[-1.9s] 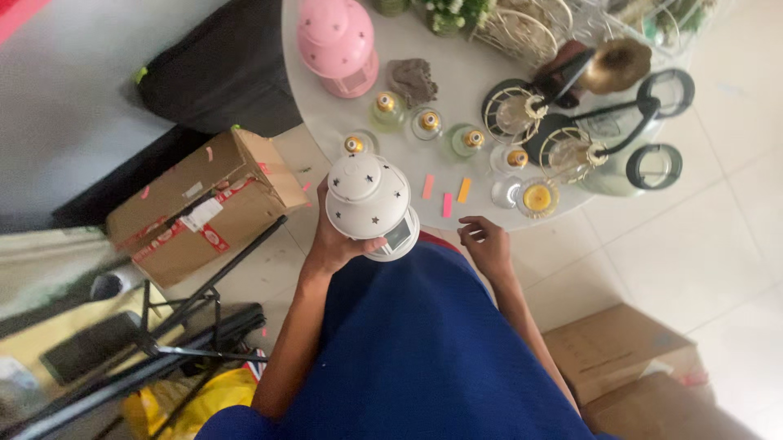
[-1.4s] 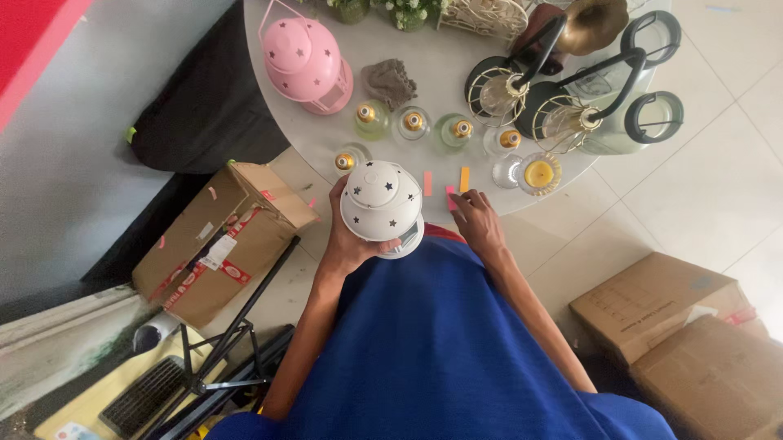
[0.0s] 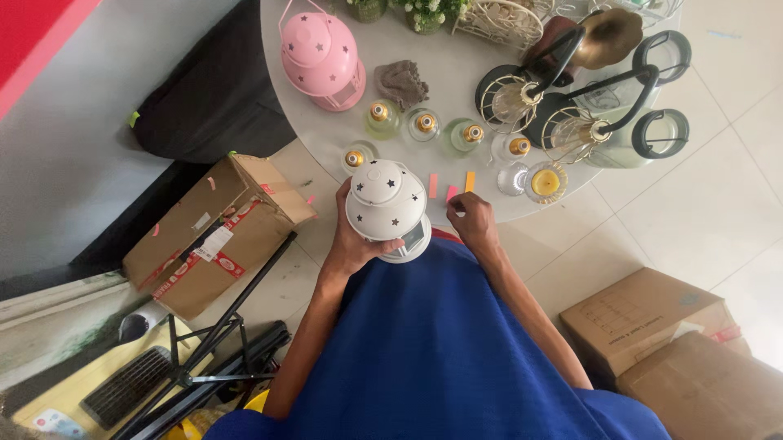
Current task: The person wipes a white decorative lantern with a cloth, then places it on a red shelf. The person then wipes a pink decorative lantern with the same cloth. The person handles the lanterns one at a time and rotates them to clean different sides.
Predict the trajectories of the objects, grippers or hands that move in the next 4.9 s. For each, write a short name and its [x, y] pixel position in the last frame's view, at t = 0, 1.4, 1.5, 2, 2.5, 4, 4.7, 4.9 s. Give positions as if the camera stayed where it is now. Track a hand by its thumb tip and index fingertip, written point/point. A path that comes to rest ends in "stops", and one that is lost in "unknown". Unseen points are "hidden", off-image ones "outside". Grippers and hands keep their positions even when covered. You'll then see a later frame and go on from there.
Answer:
white lantern with star cutouts: [388, 209] [392, 212] [392, 212] [392, 211] [394, 214] [394, 214] [399, 218] [400, 219]
pink sticky note strip: [451, 194] [451, 194] [451, 194] [451, 194] [451, 194] [454, 197] [476, 234] [482, 257]
left hand: [402, 244]/[359, 175] [408, 245]/[361, 180] [408, 246]/[363, 180] [407, 245]/[363, 180] [409, 247]/[363, 181] [408, 247]/[364, 183] [414, 260]/[368, 180] [414, 266]/[370, 175]
right hand: [450, 207]/[451, 200] [451, 204]/[454, 180] [451, 204]/[455, 179] [451, 203]/[456, 180] [455, 197]/[456, 191] [453, 226]/[456, 215] [482, 222]/[495, 209] [490, 227]/[490, 222]

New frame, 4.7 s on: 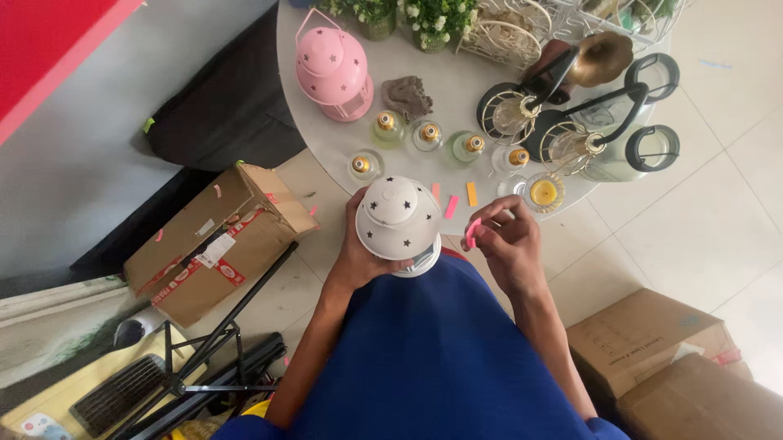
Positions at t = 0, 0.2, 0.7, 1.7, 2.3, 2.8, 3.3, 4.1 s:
white lantern with star cutouts: [399, 225] [400, 226] [396, 226] [412, 235] [413, 237] [413, 236] [415, 238] [422, 237]
pink sticky note strip: [471, 232] [480, 243] [475, 229] [462, 212] [447, 207] [459, 214] [441, 215] [442, 222]
left hand: [412, 266]/[369, 188] [412, 272]/[372, 182] [397, 276]/[374, 176] [401, 287]/[391, 183] [404, 290]/[393, 185] [403, 289]/[395, 186] stops
right hand: [478, 231]/[491, 219] [486, 235]/[486, 230] [476, 236]/[482, 225] [447, 217]/[457, 216] [444, 214]/[444, 210] [451, 219]/[450, 215] [468, 233]/[440, 220] [476, 225]/[444, 210]

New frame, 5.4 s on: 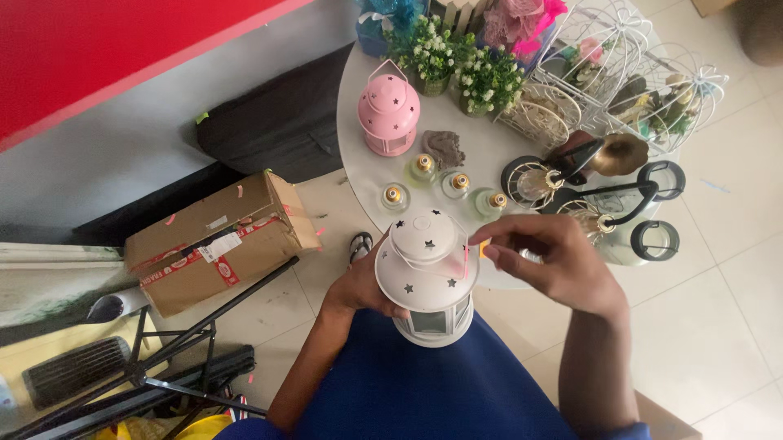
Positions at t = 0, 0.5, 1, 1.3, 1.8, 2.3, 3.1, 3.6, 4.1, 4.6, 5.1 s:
white lantern with star cutouts: [426, 274] [438, 278] [431, 290] [421, 296] [374, 291] [150, 271] outside outside outside outside outside
pink sticky note strip: [466, 257] [503, 275] [500, 290] [478, 301] [400, 289] [25, 294] outside outside outside outside outside
left hand: [409, 322]/[414, 225] [415, 326]/[428, 232] [404, 332]/[423, 237] [401, 339]/[424, 240] [371, 322]/[390, 247] [223, 282]/[230, 198] outside outside outside outside outside
right hand: [490, 254]/[476, 242] [485, 261]/[482, 265] [479, 269]/[482, 276] [473, 280]/[472, 282] [448, 252]/[444, 259] [292, 299]/[267, 201] [2, 197]/outside outside outside outside outside

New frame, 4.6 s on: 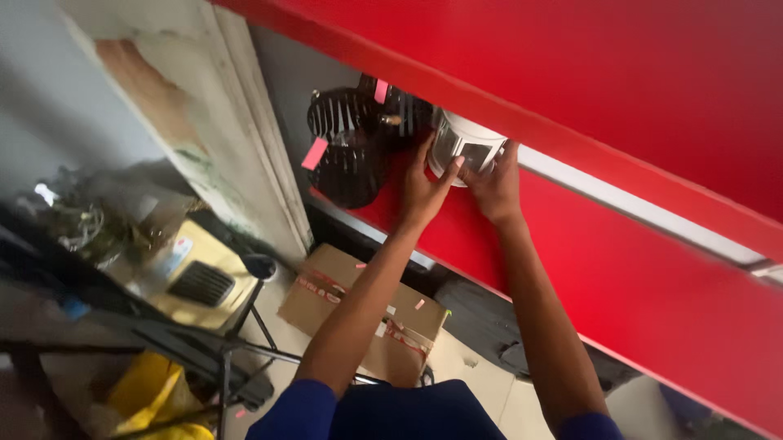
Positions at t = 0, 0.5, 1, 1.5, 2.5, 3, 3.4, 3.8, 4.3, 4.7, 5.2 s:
white lantern with star cutouts: [465, 143] [467, 129] [473, 118] [476, 101] [482, 90] [482, 123] [482, 123] [482, 123] hidden hidden hidden
pink lantern with star cutouts: outside outside outside outside outside outside outside outside outside outside [633, 416]
pink sticky note strip: [497, 161] [496, 129] [494, 99] [499, 82] [507, 72] [518, 99] [518, 99] hidden hidden hidden hidden
left hand: [460, 162]/[434, 131] [466, 155]/[440, 130] [470, 149]/[445, 125] [470, 139]/[447, 116] [474, 142]/[444, 110] [406, 312]/[404, 292] [362, 410]/[369, 394] outside outside outside [618, 433]/[673, 397]
right hand: [451, 164]/[496, 121] [462, 159]/[504, 114] [457, 154]/[510, 103] [465, 149]/[528, 112] [466, 156]/[525, 125] [429, 326]/[436, 302] outside/[386, 411] outside outside outside outside/[713, 437]

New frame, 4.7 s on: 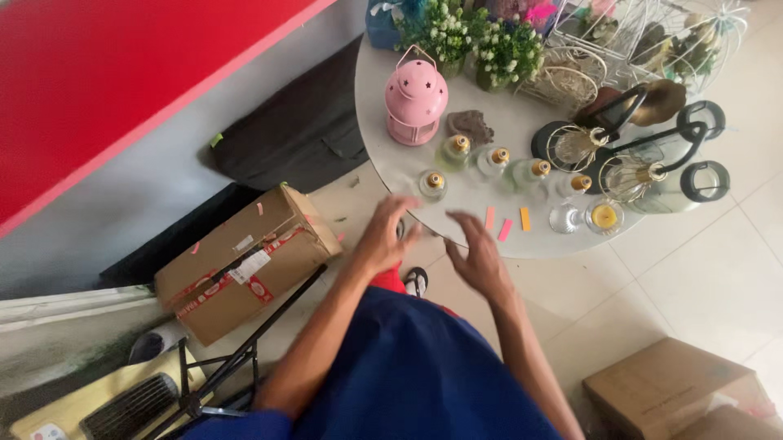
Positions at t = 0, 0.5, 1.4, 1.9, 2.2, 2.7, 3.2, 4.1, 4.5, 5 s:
pink lantern with star cutouts: [415, 101] [405, 101] [408, 81] [408, 107] [391, 137] [404, 141] [420, 145] [429, 124] [441, 102] [447, 100]
gray-brown cloth: [470, 126] [470, 126] [470, 126] [470, 126] [455, 138] [462, 147] [510, 86] [517, 118] [468, 119] [467, 115]
left hand: [419, 228]/[419, 204] [409, 136]/[388, 70] [420, 127]/[410, 70] [385, 124]/[402, 96] [358, 153]/[382, 135] [370, 153]/[396, 148] [376, 151]/[405, 169] [385, 128]/[422, 128] [404, 108]/[437, 106] [411, 102]/[449, 110]
right hand: [445, 241]/[449, 212] [407, 118]/[417, 62] [411, 75]/[417, 18] [454, 43]/[460, 1] [455, 133]/[471, 123] [452, 149]/[477, 144] [500, 95]/[516, 61] [536, 110]/[538, 95] [457, 134]/[466, 87] [460, 126]/[469, 84]

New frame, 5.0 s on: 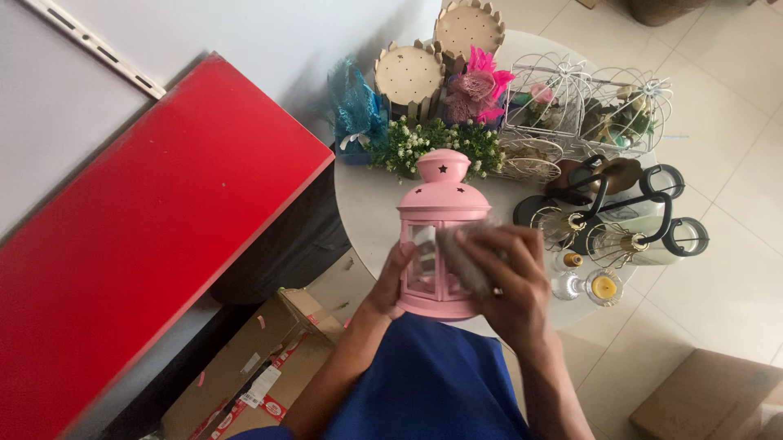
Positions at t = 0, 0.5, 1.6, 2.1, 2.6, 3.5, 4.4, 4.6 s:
pink lantern with star cutouts: [442, 236] [445, 238] [447, 240] [459, 243] [447, 245] [435, 228] [431, 246] [428, 245]
gray-brown cloth: [466, 255] [467, 251] [473, 270] [497, 255] [469, 284] [456, 302] [456, 284] [455, 294]
left hand: [408, 243]/[440, 225] [412, 245]/[442, 225] [407, 246]/[441, 225] [410, 249]/[444, 227] [420, 253]/[446, 228] [418, 243]/[422, 206] [414, 252]/[421, 217] [414, 252]/[422, 219]
right hand: [462, 266]/[463, 236] [463, 256]/[467, 231] [467, 271]/[470, 250] [494, 252]/[499, 232] [469, 290]/[465, 262] [460, 307]/[449, 281] [453, 288]/[449, 262] [456, 301]/[446, 272]

